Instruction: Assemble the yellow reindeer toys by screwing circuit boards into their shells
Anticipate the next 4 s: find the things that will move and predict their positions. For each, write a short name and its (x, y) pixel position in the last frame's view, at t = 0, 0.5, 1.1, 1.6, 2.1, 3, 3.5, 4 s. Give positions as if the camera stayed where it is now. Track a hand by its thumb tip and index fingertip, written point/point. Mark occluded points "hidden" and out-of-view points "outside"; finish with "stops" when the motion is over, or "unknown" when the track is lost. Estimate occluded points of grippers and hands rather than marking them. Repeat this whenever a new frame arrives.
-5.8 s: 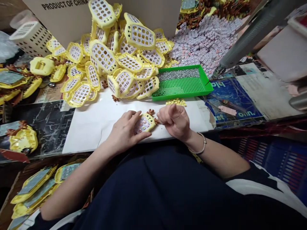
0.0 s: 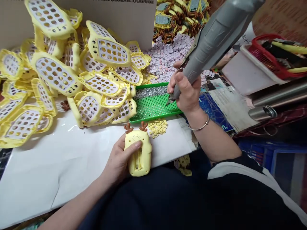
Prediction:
grey electric screwdriver: (213, 42) (207, 54) hidden hidden hidden (221, 46) hidden hidden
right hand: (180, 70)/(174, 65) (175, 79)/(172, 73) (189, 69)/(179, 67) (152, 126)/(145, 101) unknown

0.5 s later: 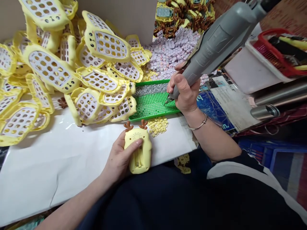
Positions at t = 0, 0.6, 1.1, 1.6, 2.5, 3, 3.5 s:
yellow reindeer toy phone: (138, 149) (138, 150) (137, 153) (138, 153) (139, 153) (139, 154) (140, 156)
right hand: (177, 75)/(174, 69) (197, 62)/(184, 61) (154, 127)/(146, 99) unknown

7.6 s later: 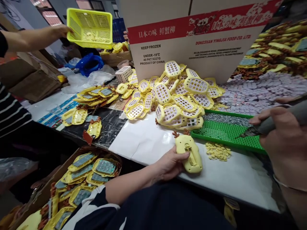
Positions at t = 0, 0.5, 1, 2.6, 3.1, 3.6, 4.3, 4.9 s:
yellow reindeer toy phone: (189, 153) (188, 152) (188, 152) (185, 150) (188, 155) (191, 153) (190, 161) (182, 170)
grey electric screwdriver: (285, 119) outside outside hidden outside outside outside outside
left hand: (192, 153)/(191, 145) (191, 152)/(188, 140) (191, 152)/(188, 140) (190, 152)/(189, 138) (196, 159)/(192, 147) (193, 162)/(191, 148) (192, 160)/(193, 157) (191, 167)/(183, 167)
right hand: (261, 103)/(284, 106) (267, 107)/(264, 104) (254, 107)/(255, 105) unknown

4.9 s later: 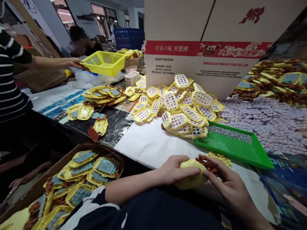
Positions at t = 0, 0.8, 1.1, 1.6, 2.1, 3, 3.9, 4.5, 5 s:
yellow reindeer toy phone: (191, 174) (198, 176) (204, 172) (200, 172) (215, 182) outside hidden hidden hidden
left hand: (201, 171)/(191, 171) (204, 178)/(202, 169) (204, 179)/(206, 171) (194, 174)/(192, 164) (196, 163)/(205, 170) (221, 182)/(210, 176) (170, 129)/(167, 129) (133, 92)/(130, 89) (134, 88)/(131, 86)
right hand: (201, 168)/(198, 157) (214, 170)/(205, 161) (218, 180)/(216, 164) (216, 182)/(213, 171) (259, 213)/(221, 181) outside (194, 165)/(189, 165) (180, 155)/(179, 162) (181, 154)/(179, 160)

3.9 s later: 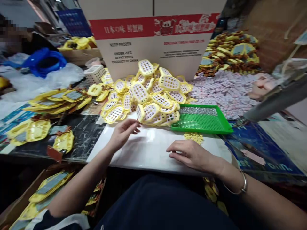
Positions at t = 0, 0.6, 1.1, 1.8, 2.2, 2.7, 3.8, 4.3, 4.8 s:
yellow back shell with antlers: hidden hidden hidden (79, 92) (116, 109) (135, 139) (138, 141) (139, 144) (143, 147)
green circuit board with grey keypad: hidden hidden hidden (93, 104) (133, 122) (159, 144) (159, 145) (153, 154) (148, 170)
small round black speaker: hidden hidden hidden hidden (135, 132) (168, 140) hidden (165, 146) (156, 149)
left hand: (140, 123)/(139, 124) (97, 90)/(91, 87) (97, 85)/(93, 84) (68, 90)/(73, 86) (100, 112)/(108, 102) (129, 141)/(137, 134) (150, 156)/(154, 144) (152, 170)/(160, 173) (137, 164)/(142, 146)
right hand: (169, 154)/(166, 154) (156, 147)/(157, 154) (157, 145)/(157, 152) (157, 147)/(156, 152) (143, 145)/(144, 128) (162, 142)/(167, 145) (164, 137)/(164, 136) (165, 145)/(164, 146) (156, 150)/(153, 148)

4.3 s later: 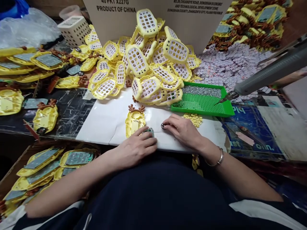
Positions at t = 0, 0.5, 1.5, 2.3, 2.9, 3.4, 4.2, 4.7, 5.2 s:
yellow back shell with antlers: (135, 123) (140, 126) (146, 128) (146, 127) (148, 129) (146, 126) (146, 126) (147, 125) (146, 124)
green circuit board with grey keypad: (150, 133) (144, 148) (144, 148) (144, 148) (144, 148) (147, 149) (151, 141) (170, 129) (170, 120)
small round black speaker: (163, 126) (151, 128) (151, 126) (150, 128) (149, 130) (152, 128) (155, 127) stops
left hand: (149, 149)/(156, 152) (133, 142)/(139, 125) (140, 138)/(146, 124) (141, 138)/(147, 124) (143, 140)/(147, 124) (140, 157)/(136, 155) (152, 146)/(148, 151) (151, 131)/(151, 123) (153, 130)/(150, 131)
right hand: (163, 125)/(162, 126) (155, 129)/(151, 128) (152, 126)/(155, 125) (155, 125)/(157, 128) (155, 125)/(160, 132) (160, 127)/(157, 128) (160, 151)/(152, 146) (174, 132)/(176, 119) (175, 122)/(177, 110)

